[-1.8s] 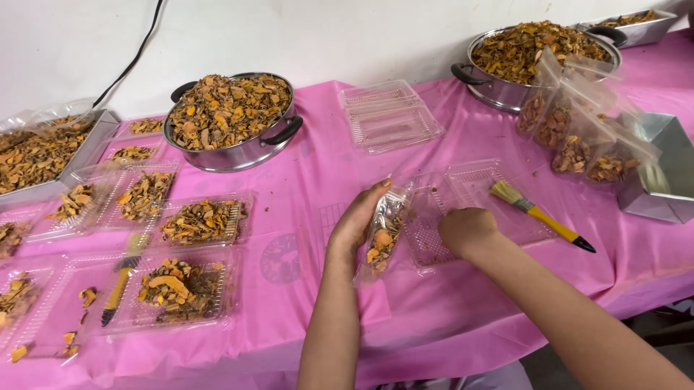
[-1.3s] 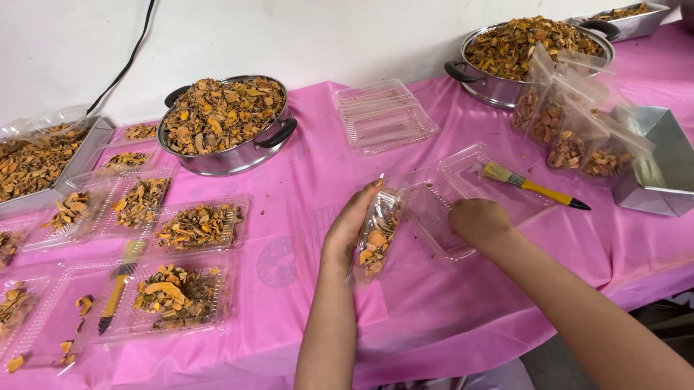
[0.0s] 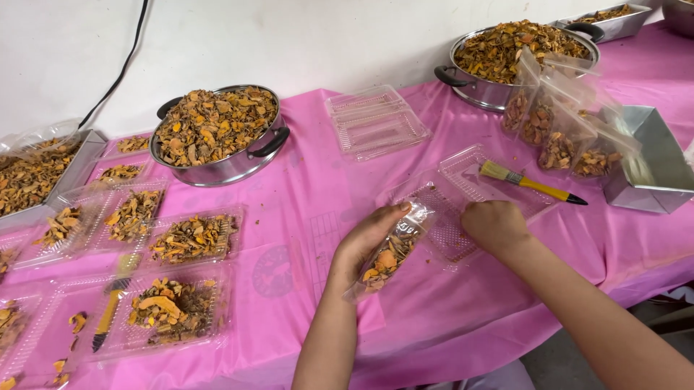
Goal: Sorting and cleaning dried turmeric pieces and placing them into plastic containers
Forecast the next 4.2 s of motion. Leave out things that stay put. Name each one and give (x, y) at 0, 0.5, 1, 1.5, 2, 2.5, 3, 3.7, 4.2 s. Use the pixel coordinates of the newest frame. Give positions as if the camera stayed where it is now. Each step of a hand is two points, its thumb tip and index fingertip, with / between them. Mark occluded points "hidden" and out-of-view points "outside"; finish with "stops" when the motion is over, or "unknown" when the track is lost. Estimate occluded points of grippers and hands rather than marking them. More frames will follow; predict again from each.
right hand: (477, 215)/(476, 223) (477, 231)/(479, 234) (469, 228)/(465, 231) (463, 226)/(462, 235) (466, 229)/(463, 237) (449, 239)/(454, 241) (439, 206)/(433, 203) (470, 220)/(472, 225) (467, 229)/(472, 232)

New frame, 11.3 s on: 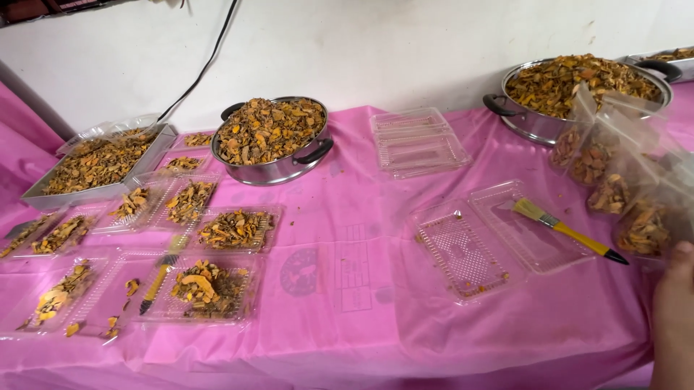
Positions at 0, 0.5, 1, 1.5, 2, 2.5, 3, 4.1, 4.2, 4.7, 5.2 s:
clear plastic clamshell container: (497, 238) (497, 236) (462, 254) (470, 250) (475, 259) (444, 196) (435, 107) (414, 135) stops
yellow-handled brush: (567, 231) (567, 231) (567, 231) (547, 243) (583, 227) (599, 217) (596, 200) (575, 234) (575, 233) (572, 236) (560, 241)
clamshell container with turmeric pieces: (219, 258) (219, 258) (219, 258) (219, 258) (219, 258) (219, 258) (219, 258) (221, 257) (223, 255) (246, 249) (332, 261)
right hand: (689, 245)/(679, 232) (504, 296)/(509, 267) (503, 303)/(494, 277) (566, 275)/(576, 268) (595, 274)/(590, 273) (605, 269)/(596, 269) (605, 267)/(601, 264) (589, 272)/(593, 270) (588, 272)/(594, 271) (590, 271)/(593, 268) (582, 272)/(596, 265)

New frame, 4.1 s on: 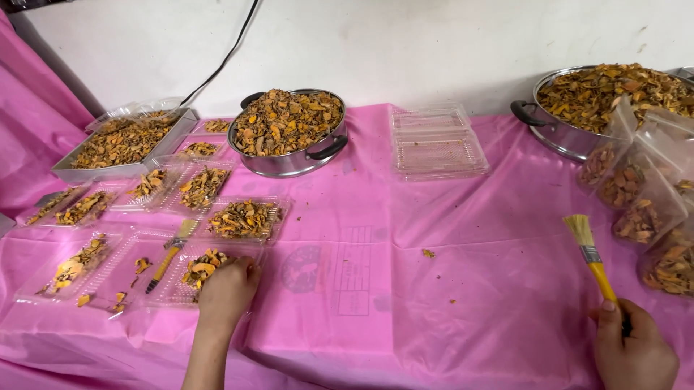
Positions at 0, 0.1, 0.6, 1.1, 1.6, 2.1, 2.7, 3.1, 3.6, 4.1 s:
clear plastic clamshell container: (436, 141) (436, 141) (436, 141) (436, 141) (436, 141) (436, 141) (439, 138) (437, 126) (467, 76) (428, 119)
yellow-handled brush: (597, 271) (597, 270) (594, 272) (581, 275) (572, 277) (573, 277) (599, 265) (602, 268) (603, 271) (607, 275)
clamshell container with turmeric pieces: (230, 247) (231, 245) (253, 242) (335, 264) (414, 275) (480, 256) stops
left hand: (252, 270)/(248, 279) (254, 260)/(246, 273) (269, 248)/(275, 250) (381, 294)/(388, 288) (494, 327)/(486, 314) (510, 237)/(510, 231) (400, 170)/(410, 171) (418, 133)/(414, 140) (402, 111)/(412, 117) (396, 144)/(400, 151)

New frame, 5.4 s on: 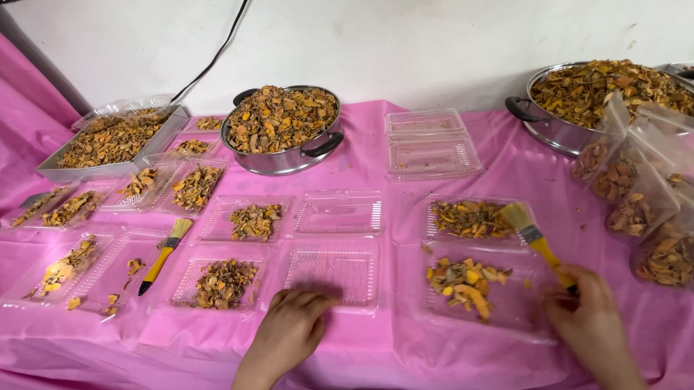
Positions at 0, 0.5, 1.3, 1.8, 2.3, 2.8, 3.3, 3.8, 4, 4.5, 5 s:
clear plastic clamshell container: (334, 247) (334, 247) (334, 247) (334, 247) (334, 247) (329, 269) (360, 269) (331, 263) (344, 243) stops
yellow-handled brush: (542, 249) (600, 264) (528, 306) (550, 312) (556, 310) (589, 330) (599, 339) (592, 343) (590, 347) (605, 353) (594, 356)
small turmeric piece: hidden hidden (484, 242) (483, 243) (486, 247) (332, 275) (353, 314) (385, 288) (398, 278) (363, 264) (363, 267)
long curved turmeric slice: (473, 298) (473, 298) (473, 298) (473, 298) (473, 298) (473, 298) (473, 298) (473, 298) (473, 298) (473, 298) (514, 307)
left hand: (321, 320)/(335, 304) (454, 289)/(456, 283) (483, 248)/(488, 248) (479, 250)/(493, 242) (487, 255)/(502, 252) (323, 276)/(329, 275) (350, 314)/(353, 314) (374, 327)/(375, 337) (391, 277)/(393, 283) (359, 264)/(355, 265) (488, 295)/(497, 296)
right hand: (552, 301)/(564, 270) (607, 280)/(626, 275) (541, 332)/(545, 325) (567, 343)/(579, 342) (567, 345)/(575, 339) (613, 342)/(614, 350) (629, 357)/(635, 366) (623, 365)/(630, 370) (620, 371)/(626, 375) (641, 384)/(650, 389) (623, 365)/(638, 382)

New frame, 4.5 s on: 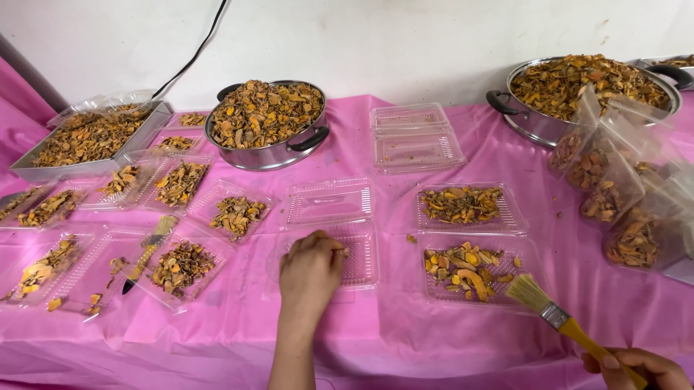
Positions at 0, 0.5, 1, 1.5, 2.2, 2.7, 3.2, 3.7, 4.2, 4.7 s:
yellow-handled brush: (574, 329) (562, 332) (508, 293) (519, 280) (509, 296) (542, 291) (499, 293) (599, 263) (583, 270) (526, 284)
long curved turmeric slice: (474, 281) (483, 288) (474, 222) (464, 222) (471, 234) (465, 222) (463, 221) (393, 234) (323, 248) (323, 248)
left hand: (341, 252)/(338, 254) (466, 280)/(475, 281) (465, 236)/(471, 225) (467, 235)/(474, 224) (468, 240)/(483, 245) (467, 230)/(485, 229) (454, 225)/(469, 217) (340, 250)/(325, 255) (452, 265)/(442, 278) (448, 234)/(455, 229)
right hand: (605, 356)/(613, 361) (588, 338)/(601, 354) (524, 313)/(526, 302) (536, 305)/(540, 292) (534, 304)/(529, 305) (564, 305)/(566, 299) (518, 315)/(520, 303) (637, 280)/(636, 278) (618, 283)/(615, 286) (544, 313)/(549, 298)

